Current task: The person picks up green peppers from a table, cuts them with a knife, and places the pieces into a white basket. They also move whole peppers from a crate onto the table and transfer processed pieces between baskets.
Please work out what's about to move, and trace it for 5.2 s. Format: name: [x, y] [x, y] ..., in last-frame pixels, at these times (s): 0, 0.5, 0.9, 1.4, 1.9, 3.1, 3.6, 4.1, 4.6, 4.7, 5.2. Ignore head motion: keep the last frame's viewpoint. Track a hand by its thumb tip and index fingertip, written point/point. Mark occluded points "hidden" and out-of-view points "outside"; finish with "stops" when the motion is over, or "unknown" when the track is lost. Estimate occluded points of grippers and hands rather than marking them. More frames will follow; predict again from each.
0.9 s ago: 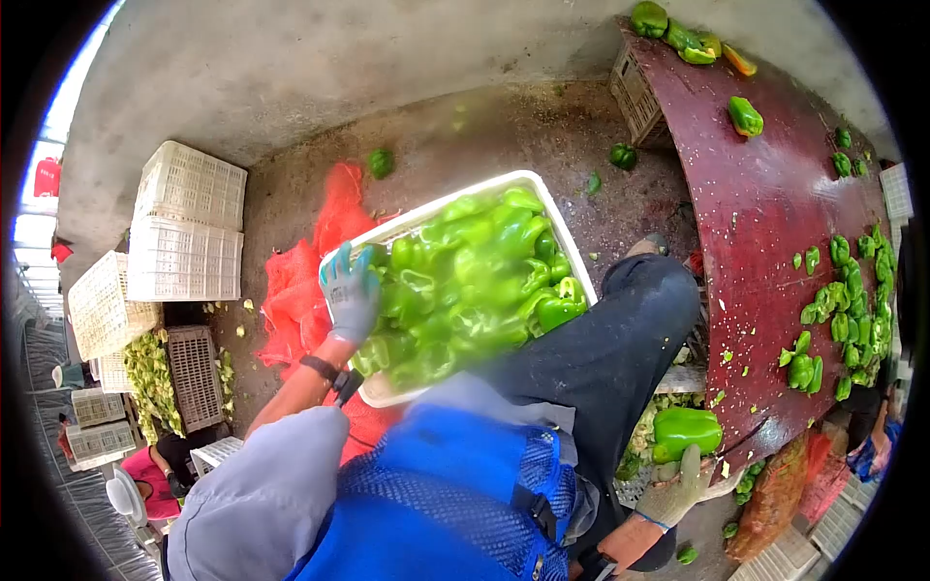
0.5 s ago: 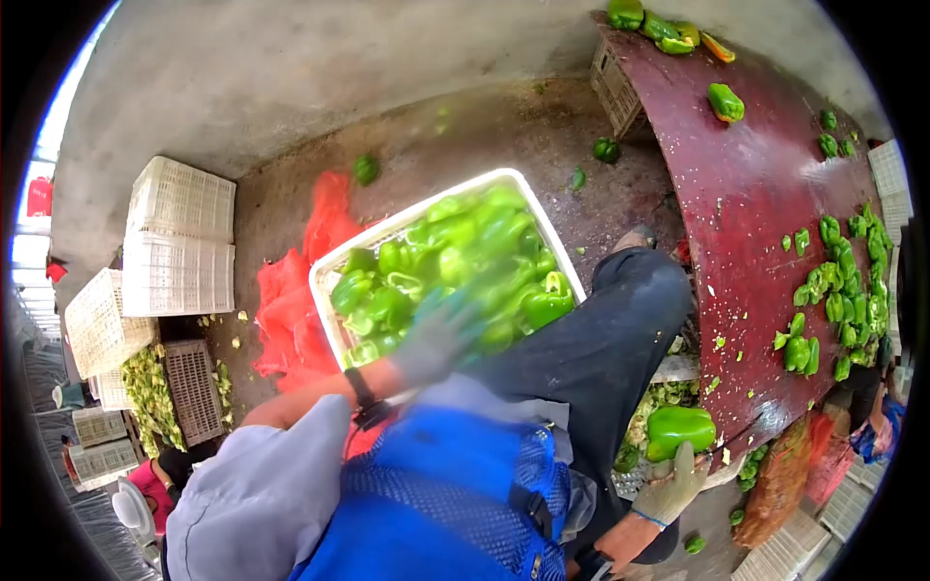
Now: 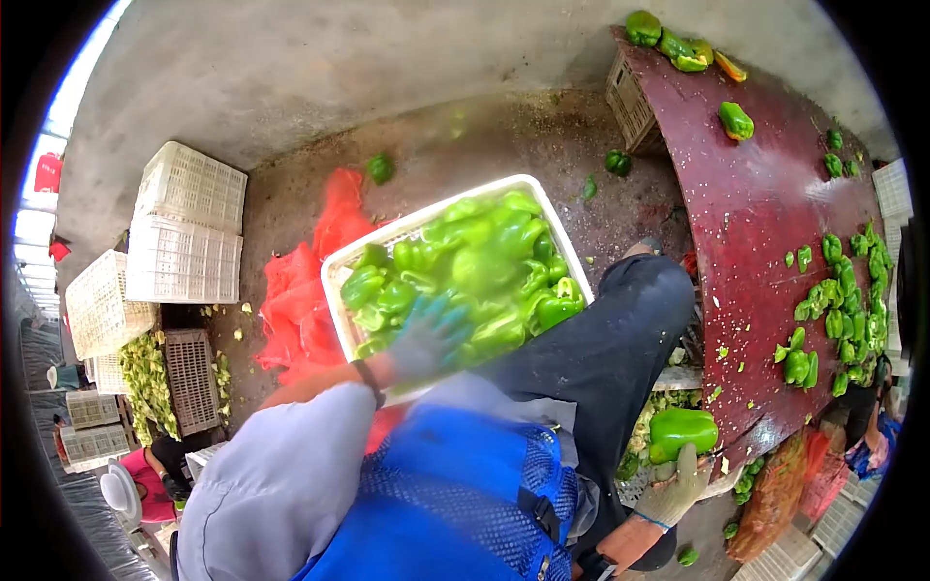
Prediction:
large green bell pepper: [683, 433] [678, 438] [684, 433] [682, 446] [681, 443] [686, 459] [691, 449] [680, 434] [550, 404] [540, 386] hidden
knife with wooden handle: [735, 442] [732, 443] [738, 440] [728, 453] [728, 451] [732, 472] [735, 465] [740, 461] [602, 399] [596, 360] [693, 433]
left hand: [456, 353]/[471, 325] [400, 311]/[395, 278] [434, 305]/[432, 265] [472, 331]/[479, 312] [495, 342]/[497, 299] [550, 327]/[576, 303] [512, 266]/[513, 218] [509, 316]/[526, 278] [537, 402]/[572, 352] [523, 379]/[547, 343] [459, 261]/[457, 239]
right hand: [690, 444]/[692, 440] [688, 441]/[693, 438] [693, 444]/[699, 437] [690, 453]/[692, 452] [689, 450]/[690, 447] [694, 466]/[697, 462] [695, 460]/[695, 453] [676, 465]/[697, 443] [557, 429]/[570, 401] [552, 410]/[565, 387] [677, 429]/[690, 412]

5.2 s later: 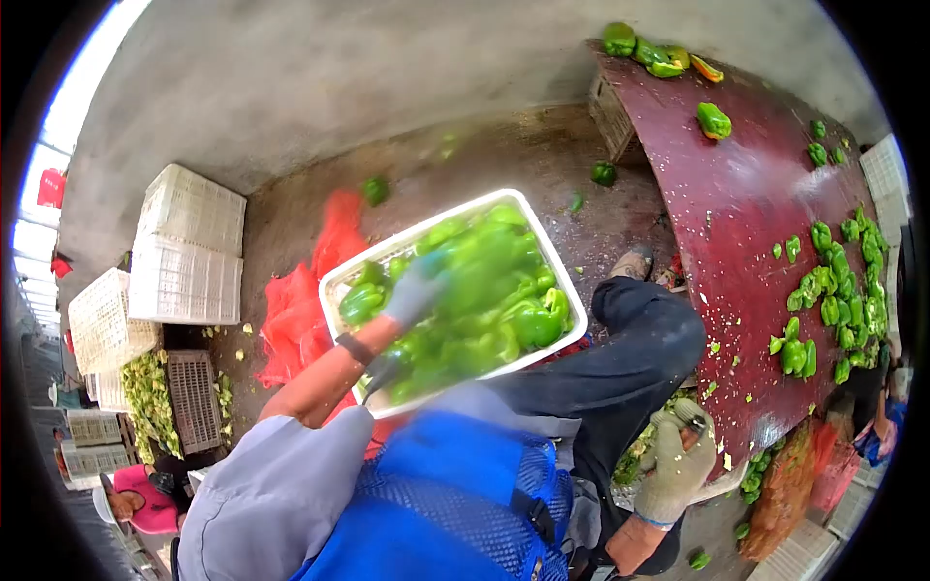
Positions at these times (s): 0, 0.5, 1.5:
knife with wooden handle: [683, 423] [704, 479] [814, 426]
left hand: [448, 273]/[446, 253] [479, 292]/[475, 254] [767, 234]/[779, 232]
right hand: [665, 419]/[678, 402] [694, 466]/[702, 462] [803, 445]/[805, 442]

